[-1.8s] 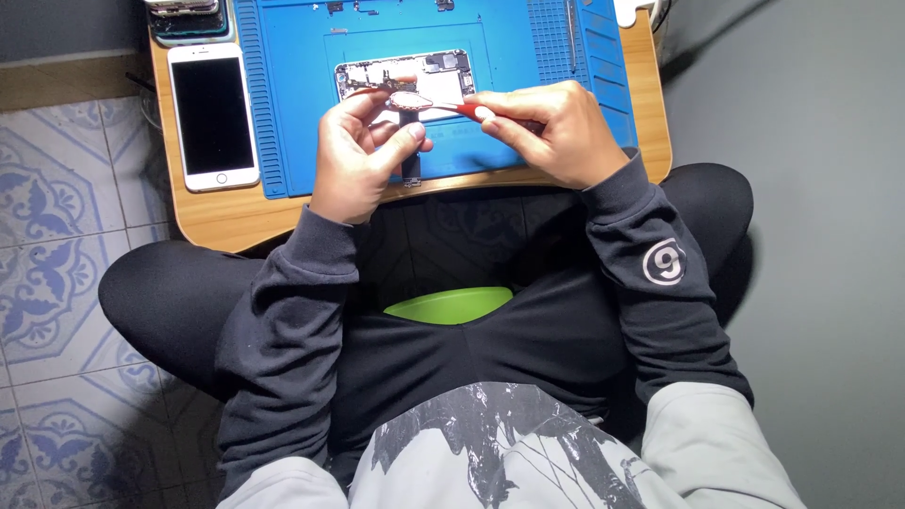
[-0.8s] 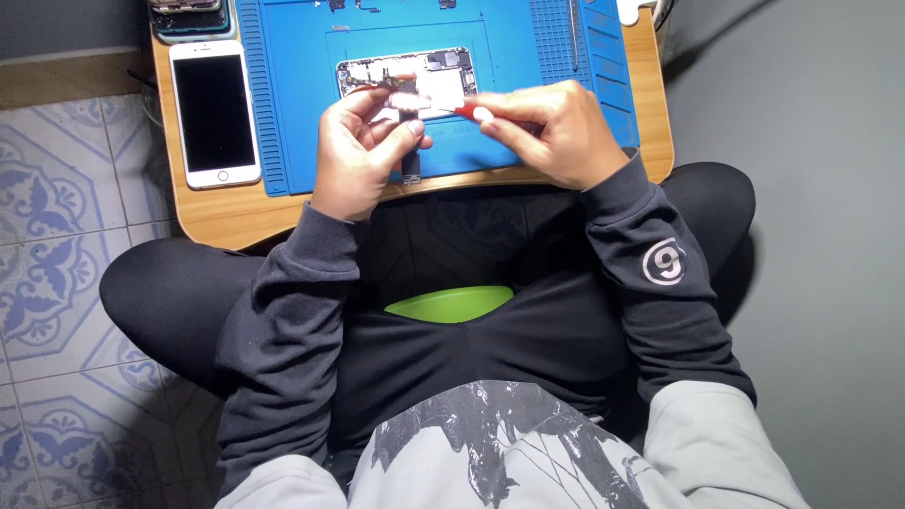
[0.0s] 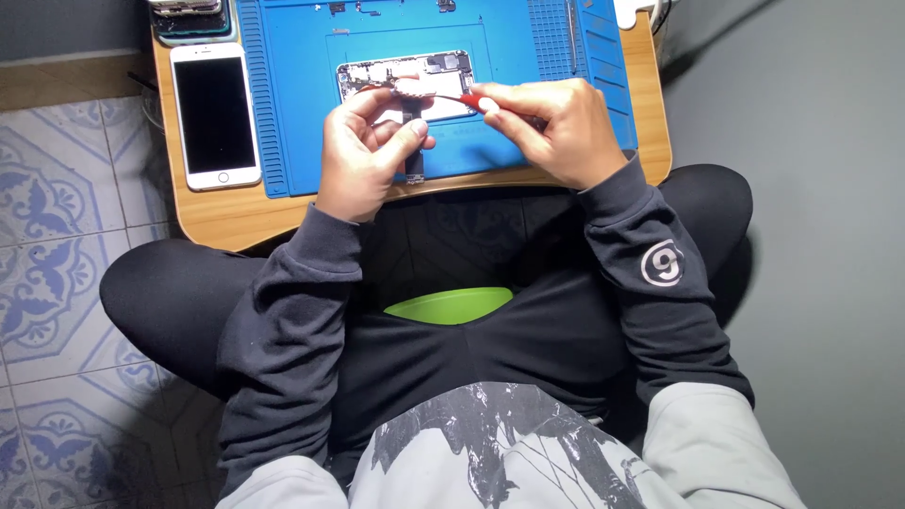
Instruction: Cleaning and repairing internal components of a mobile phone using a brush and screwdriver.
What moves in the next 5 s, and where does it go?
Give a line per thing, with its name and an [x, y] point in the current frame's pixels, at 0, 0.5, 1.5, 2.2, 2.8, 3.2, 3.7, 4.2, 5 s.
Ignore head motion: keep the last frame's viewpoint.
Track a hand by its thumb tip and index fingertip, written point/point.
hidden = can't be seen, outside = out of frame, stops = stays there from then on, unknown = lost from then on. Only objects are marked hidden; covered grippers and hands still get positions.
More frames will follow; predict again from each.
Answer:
red and white toothbrush: [474, 102] [473, 110] [476, 103] [476, 100] [474, 83] [471, 88] [472, 13] [463, 35] [472, 68]
phone logic board: [413, 123] [411, 124] [413, 124] [412, 122] [419, 118] [419, 114] [418, 32] [411, 61] [418, 85]
left hand: [418, 133]/[408, 94] [416, 133]/[400, 92] [417, 133]/[402, 93] [418, 130]/[407, 89] [423, 131]/[411, 88] [425, 126]/[418, 73] [430, 34]/[429, 5] [416, 76]/[406, 20] [422, 84]/[418, 35]
right hand: [485, 112]/[477, 87] [484, 121]/[473, 99] [488, 111]/[478, 95] [488, 110]/[478, 86] [487, 97]/[475, 74] [483, 96]/[476, 78] [485, 27]/[484, 6] [471, 36]/[460, 24] [483, 73]/[471, 60]

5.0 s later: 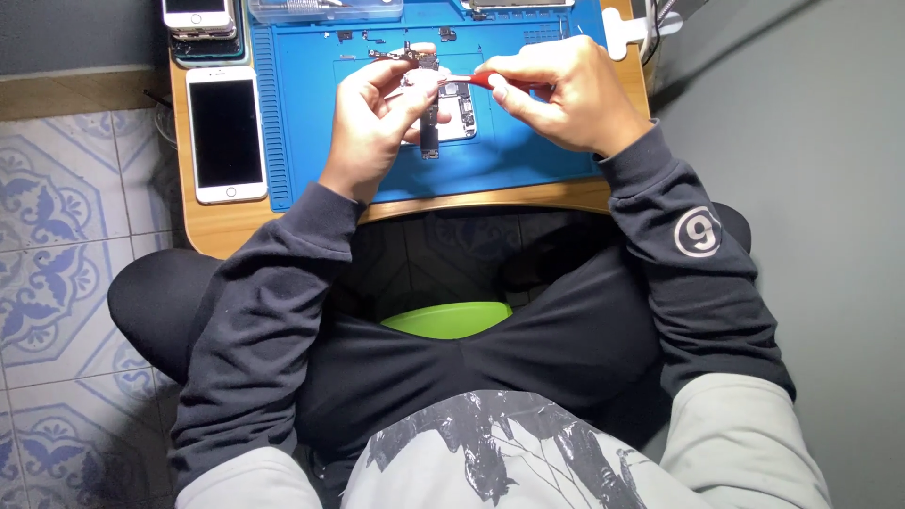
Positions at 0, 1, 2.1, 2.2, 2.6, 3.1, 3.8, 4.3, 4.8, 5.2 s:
red and white toothbrush: [482, 81] [486, 62] [479, 67] [476, 81] [499, 28] [462, 89] [462, 75] [466, 83] [479, 67] [475, 71]
phone logic board: [428, 99] [424, 98] [429, 97] [428, 97] [430, 90] [415, 102] [416, 102] [443, 113] stops
left hand: [433, 97]/[429, 53] [430, 99]/[425, 61] [434, 101]/[432, 66] [432, 103]/[427, 54] [428, 108]/[436, 61] [405, 112]/[418, 63] [410, 115]/[407, 85] [443, 124]/[440, 59] [443, 122]/[433, 47] [440, 125]/[423, 43]
right hand: [493, 85]/[481, 73] [496, 68]/[484, 52] [492, 75]/[475, 64] [488, 87]/[475, 73] [510, 47]/[496, 25] [480, 101]/[461, 86] [480, 84]/[462, 69] [481, 87]/[469, 50] [495, 74]/[482, 46] [490, 75]/[476, 45]

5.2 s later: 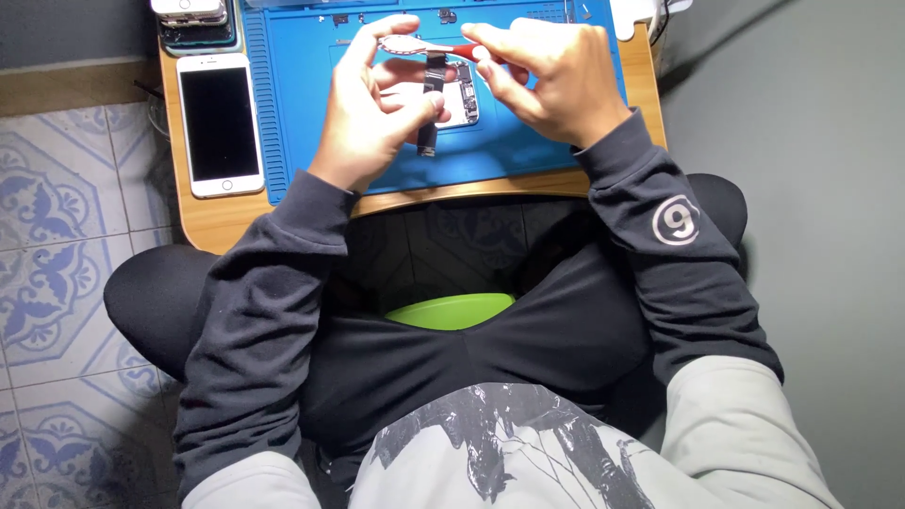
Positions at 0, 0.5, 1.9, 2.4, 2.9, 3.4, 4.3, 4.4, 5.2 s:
red and white toothbrush: [465, 51] [470, 51] [464, 53] [478, 51] [474, 47] [476, 39] [470, 80] [476, 50] [482, 45]
phone logic board: [433, 93] [434, 98] [418, 93] [411, 83] [414, 84] [411, 81] [417, 89] [418, 84] [415, 78]
left hand: [431, 108]/[412, 23] [436, 111]/[417, 25] [420, 103]/[399, 16] [413, 92]/[382, 4] [418, 87]/[388, 4] [416, 87]/[381, 2] [419, 103]/[386, 10] [420, 92]/[383, 8] [417, 89]/[369, 5]
right hand: [481, 55]/[466, 24] [481, 57]/[470, 32] [478, 59]/[464, 44] [493, 56]/[477, 40] [490, 51]/[476, 39] [492, 46]/[484, 32] [484, 89]/[473, 72] [486, 59]/[476, 40] [492, 56]/[482, 39]

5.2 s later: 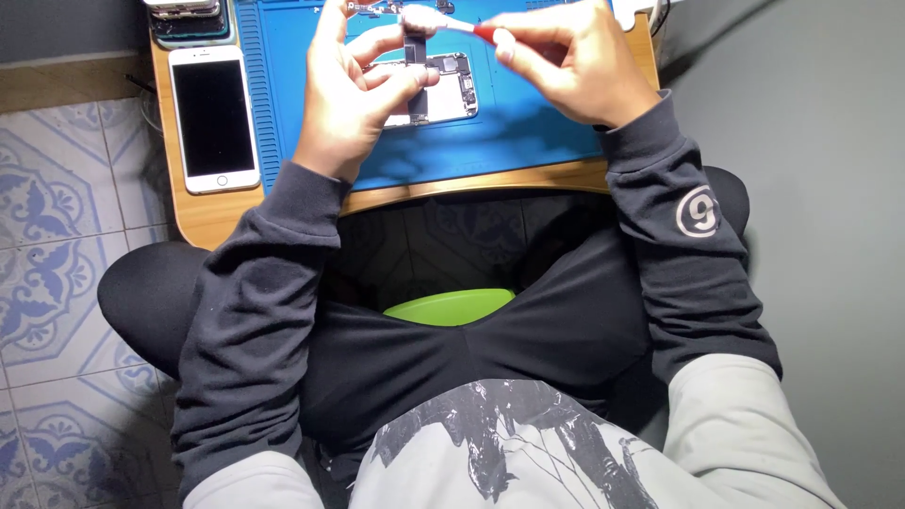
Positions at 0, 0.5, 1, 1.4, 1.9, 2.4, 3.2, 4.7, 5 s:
red and white toothbrush: [485, 33] [489, 27] [482, 35] [479, 54] [486, 45] [482, 39] [483, 42] [480, 68] [475, 74]
left hand: [419, 77]/outside [421, 77]/outside [422, 86]/[378, 0] [422, 90]/[382, 4] [428, 91]/[384, 4] [422, 84]/outside [420, 82]/outside [423, 91]/[388, 7] [415, 91]/[381, 2]
right hand: [496, 44]/[485, 27] [497, 39]/[492, 19] [494, 47]/[482, 29] [492, 70]/[479, 50] [496, 55]/[490, 37] [492, 52]/[480, 35] [493, 57]/[478, 33] [490, 83]/[479, 64] [487, 90]/[475, 72]

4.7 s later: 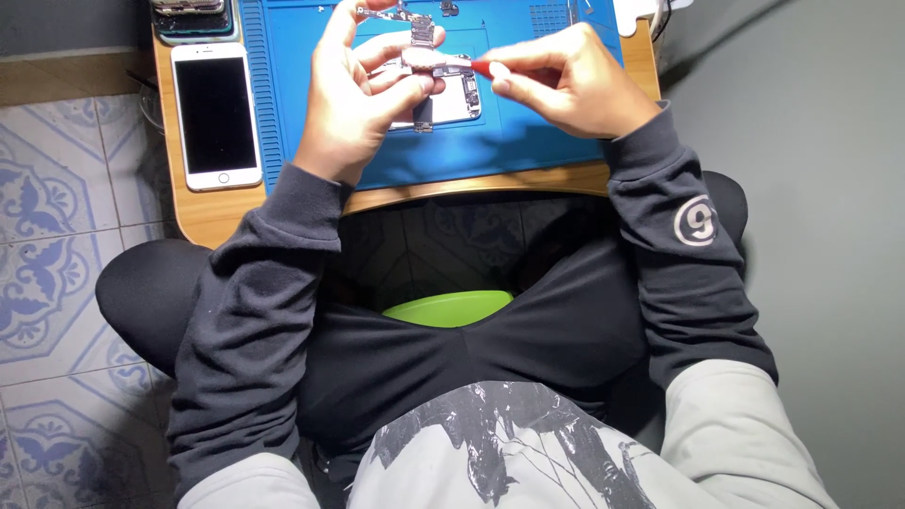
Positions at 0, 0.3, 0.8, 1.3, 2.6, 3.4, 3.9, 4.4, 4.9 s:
red and white toothbrush: [484, 66] [478, 73] [474, 57] [479, 35] [489, 36] [490, 32] [491, 45] [494, 55] [489, 66]
left hand: [426, 89]/[392, 4] [418, 88]/outside [429, 93]/[393, 2] [437, 88]/[398, 2] [431, 83]/outside [433, 82]/outside [435, 84]/outside [435, 88]/[395, 3] [428, 91]/[393, 3]
right hand: [493, 82]/[483, 63] [490, 89]/[478, 71] [489, 75]/[473, 57] [491, 52]/[486, 31] [500, 53]/[493, 26] [498, 52]/[490, 16] [499, 62]/[486, 34] [501, 72]/[492, 50] [501, 84]/[489, 65]

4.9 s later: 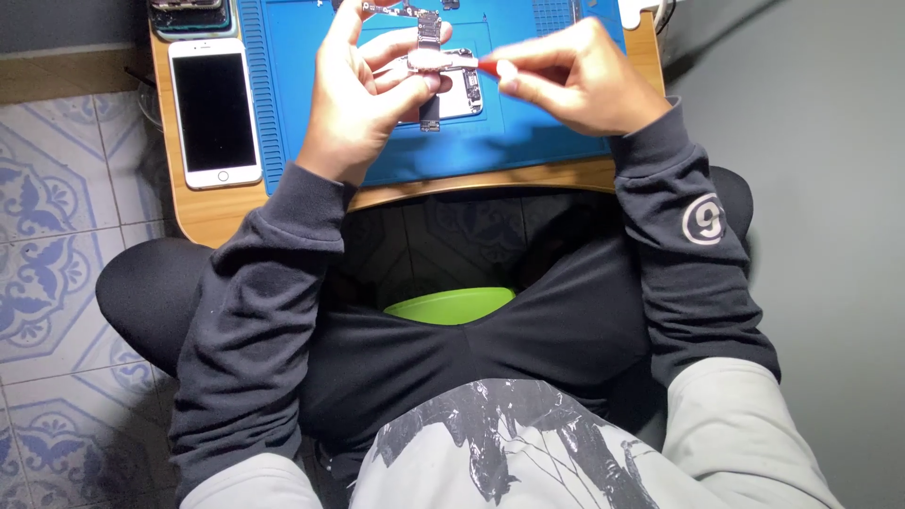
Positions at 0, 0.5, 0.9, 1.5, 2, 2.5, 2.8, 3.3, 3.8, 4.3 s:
red and white toothbrush: [489, 65] [496, 42] [496, 54] [499, 39] [492, 49] [497, 30] [497, 31] [499, 50] [485, 43] [494, 33]
left hand: [428, 89]/[394, 1] [433, 84]/outside [434, 85]/outside [435, 83]/outside [426, 86]/outside [433, 80]/outside [433, 79]/outside [438, 89]/[406, 3] [442, 94]/[413, 8] [433, 84]/[392, 1]
right hand: [501, 83]/[489, 64] [504, 57]/[492, 35] [505, 65]/[495, 42] [504, 56]/[495, 33] [501, 67]/[492, 50] [504, 50]/[496, 24] [504, 54]/[497, 27] [508, 63]/[496, 42] [495, 56]/[484, 35] [503, 47]/[495, 24]

